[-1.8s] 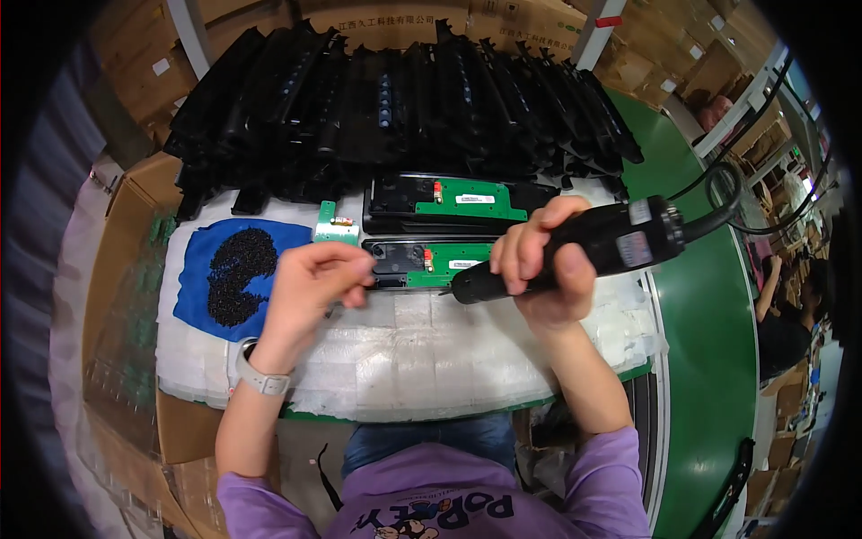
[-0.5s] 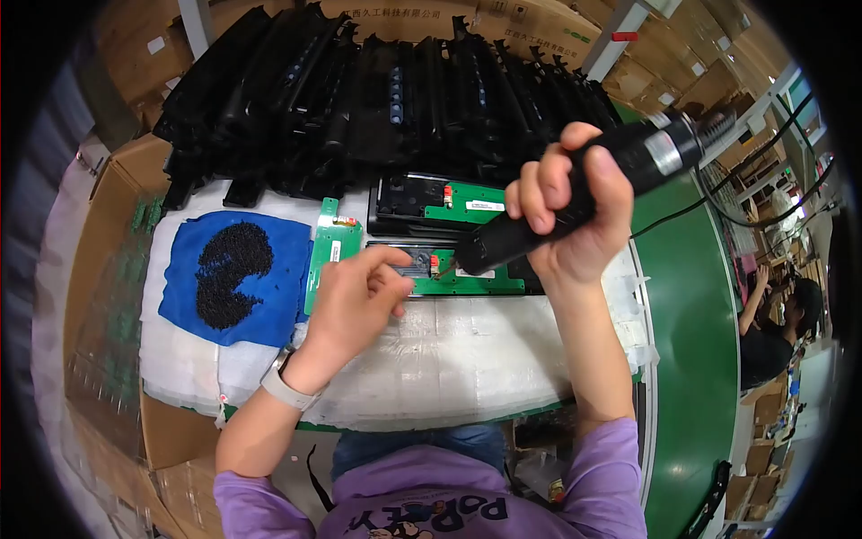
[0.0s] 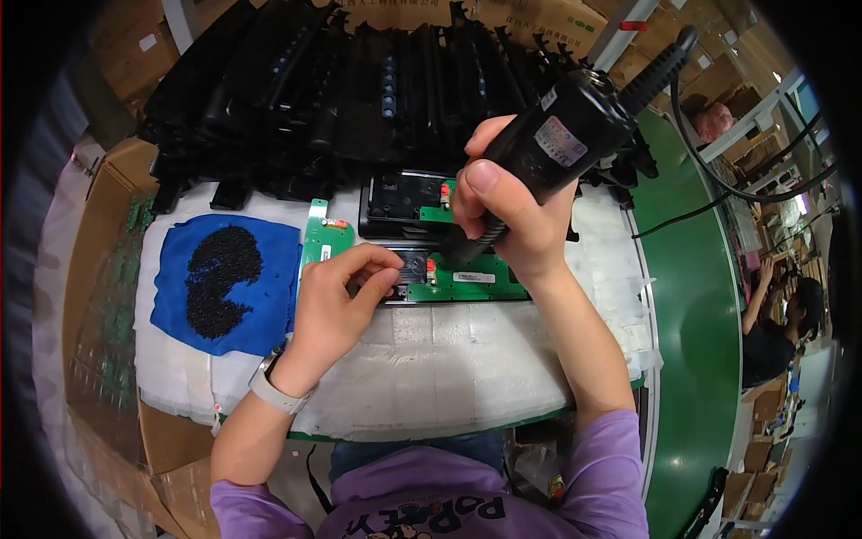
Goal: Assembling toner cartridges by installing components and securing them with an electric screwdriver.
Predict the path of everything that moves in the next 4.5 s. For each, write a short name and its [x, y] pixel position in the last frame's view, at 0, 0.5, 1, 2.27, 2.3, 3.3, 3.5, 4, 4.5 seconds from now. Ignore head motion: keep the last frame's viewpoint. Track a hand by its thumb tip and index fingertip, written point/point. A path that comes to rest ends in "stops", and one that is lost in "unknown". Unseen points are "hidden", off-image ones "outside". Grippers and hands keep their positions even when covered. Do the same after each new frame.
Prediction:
black electric screwdriver: [536, 159] [477, 147] [602, 185] [539, 191] [535, 194] [594, 203] [590, 206] [565, 202] [551, 184]
left hand: [392, 272]/[394, 266] [399, 275]/[402, 270] [403, 289]/[406, 272] [382, 259]/[383, 252] [383, 261]/[383, 253] [390, 264]/[388, 269] [400, 281]/[393, 275] [417, 313]/[409, 279] [210, 282]/[193, 275]
right hand: [472, 169]/[474, 147] [403, 202]/[424, 189] [630, 150]/[569, 122] [463, 203]/[462, 178] [456, 210]/[457, 180] [639, 164]/[576, 132] [644, 166]/[583, 133] [594, 150]/[551, 138] [469, 224]/[475, 200]

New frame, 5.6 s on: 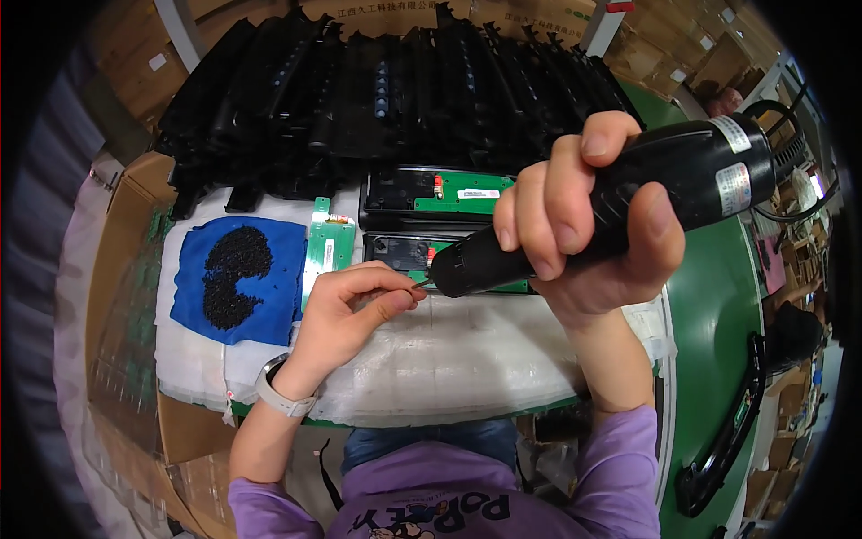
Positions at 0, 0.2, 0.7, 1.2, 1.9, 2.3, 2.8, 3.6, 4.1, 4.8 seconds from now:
black electric screwdriver: [609, 205] [594, 203] [558, 193] [566, 239] [525, 267] [620, 256] [611, 255] [631, 213] [608, 206] [630, 223]
left hand: [408, 298]/[419, 291] [407, 299]/[418, 291] [407, 305]/[413, 294] [424, 252]/[425, 247] [426, 262]/[428, 259] [429, 282]/[434, 271] [438, 295]/[442, 281] [430, 287]/[425, 279] [422, 277]/[421, 269] [422, 272]/[425, 273]
right hand: [652, 196]/[598, 131] [621, 197]/[571, 141] [573, 136]/[539, 137] [477, 265]/[493, 219] [432, 289]/[448, 266] [692, 257]/[642, 195] [674, 237]/[634, 190] [598, 200]/[582, 172] [553, 203]/[555, 186] [613, 215]/[586, 182]

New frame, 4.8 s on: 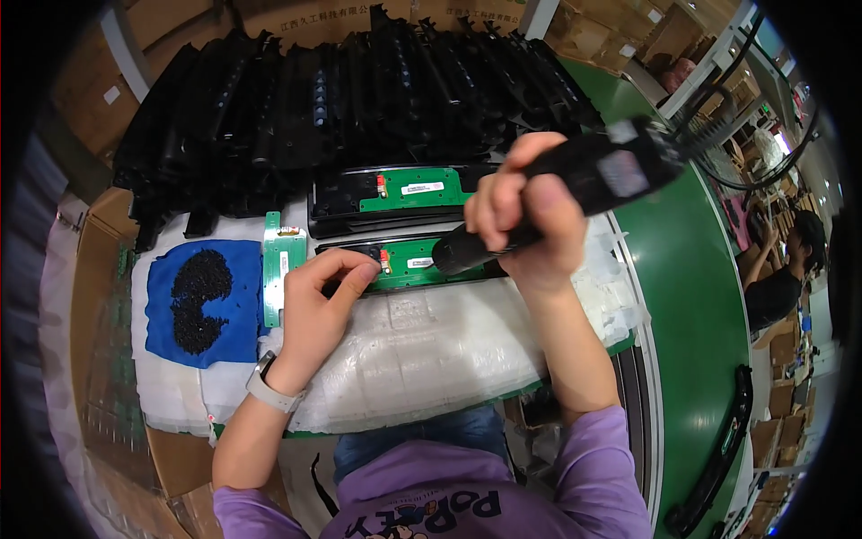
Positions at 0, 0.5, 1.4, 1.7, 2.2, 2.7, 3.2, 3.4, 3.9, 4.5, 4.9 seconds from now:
black electric screwdriver: [566, 189] [562, 219] [547, 214] [538, 208] [539, 219] [630, 209] [603, 224] [610, 219] [581, 182] [598, 253] [585, 253]
left hand: [371, 271]/[375, 272] [397, 303]/[396, 292] [385, 295]/[380, 276] [385, 298]/[381, 280] [384, 295]/[381, 280] [214, 284]/[203, 281] [178, 301]/[178, 303] [186, 284]/[185, 283] [308, 230]/[319, 231] [399, 279]/[414, 289] [401, 282]/[414, 290]
right hand: [545, 182]/[514, 156] [616, 193]/[566, 158] [455, 256]/[474, 213] [444, 258]/[463, 228] [448, 264]/[463, 233] [592, 244]/[569, 187] [563, 261]/[538, 193] [548, 252]/[537, 192] [528, 196]/[522, 171] [669, 269]/[618, 194] [641, 268]/[585, 204]

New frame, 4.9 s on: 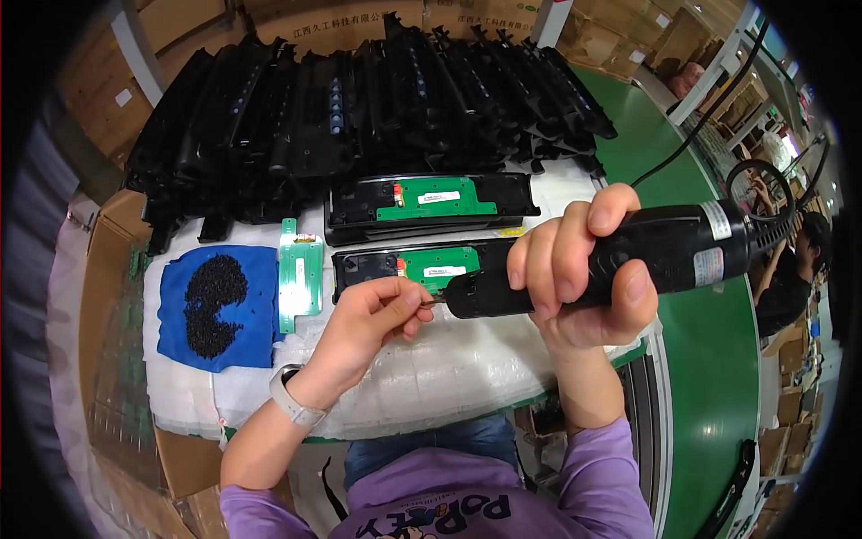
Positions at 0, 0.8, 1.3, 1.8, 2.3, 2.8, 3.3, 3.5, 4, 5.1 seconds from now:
black electric screwdriver: [602, 260] [533, 153] [528, 162] [583, 216] [581, 217] [551, 160] [513, 151] [495, 149] [504, 159] [568, 218]
left hand: [417, 291]/[428, 300] [354, 240]/[360, 256] [362, 246]/[369, 262] [417, 294]/[412, 290] [413, 295]/[414, 294] [354, 254]/[371, 244] [334, 245]/[353, 248] [335, 245]/[350, 247] [354, 245]/[359, 256] [416, 305]/[417, 314]
right hand: [656, 274]/[601, 212] [484, 156]/[493, 159] [480, 169]/[486, 163] [633, 175]/[597, 152] [620, 180]/[574, 156] [520, 138]/[502, 125] [448, 164]/[454, 146] [430, 162]/[444, 163] [444, 168]/[457, 159] [603, 172]/[559, 154]

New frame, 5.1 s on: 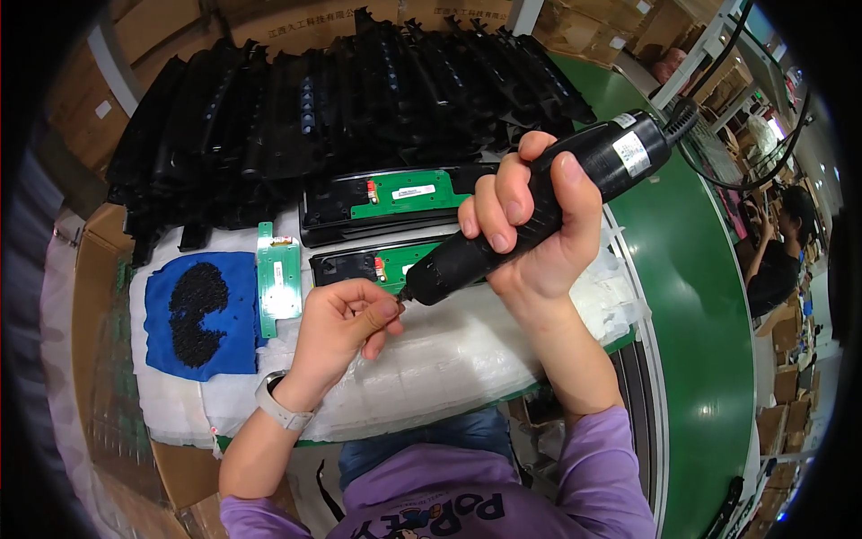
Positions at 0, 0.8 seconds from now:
black electric screwdriver: [541, 205] [598, 196]
left hand: [394, 303]/[397, 311] [333, 265]/[348, 256]
right hand: [576, 155]/[529, 140] [564, 207]/[545, 171]

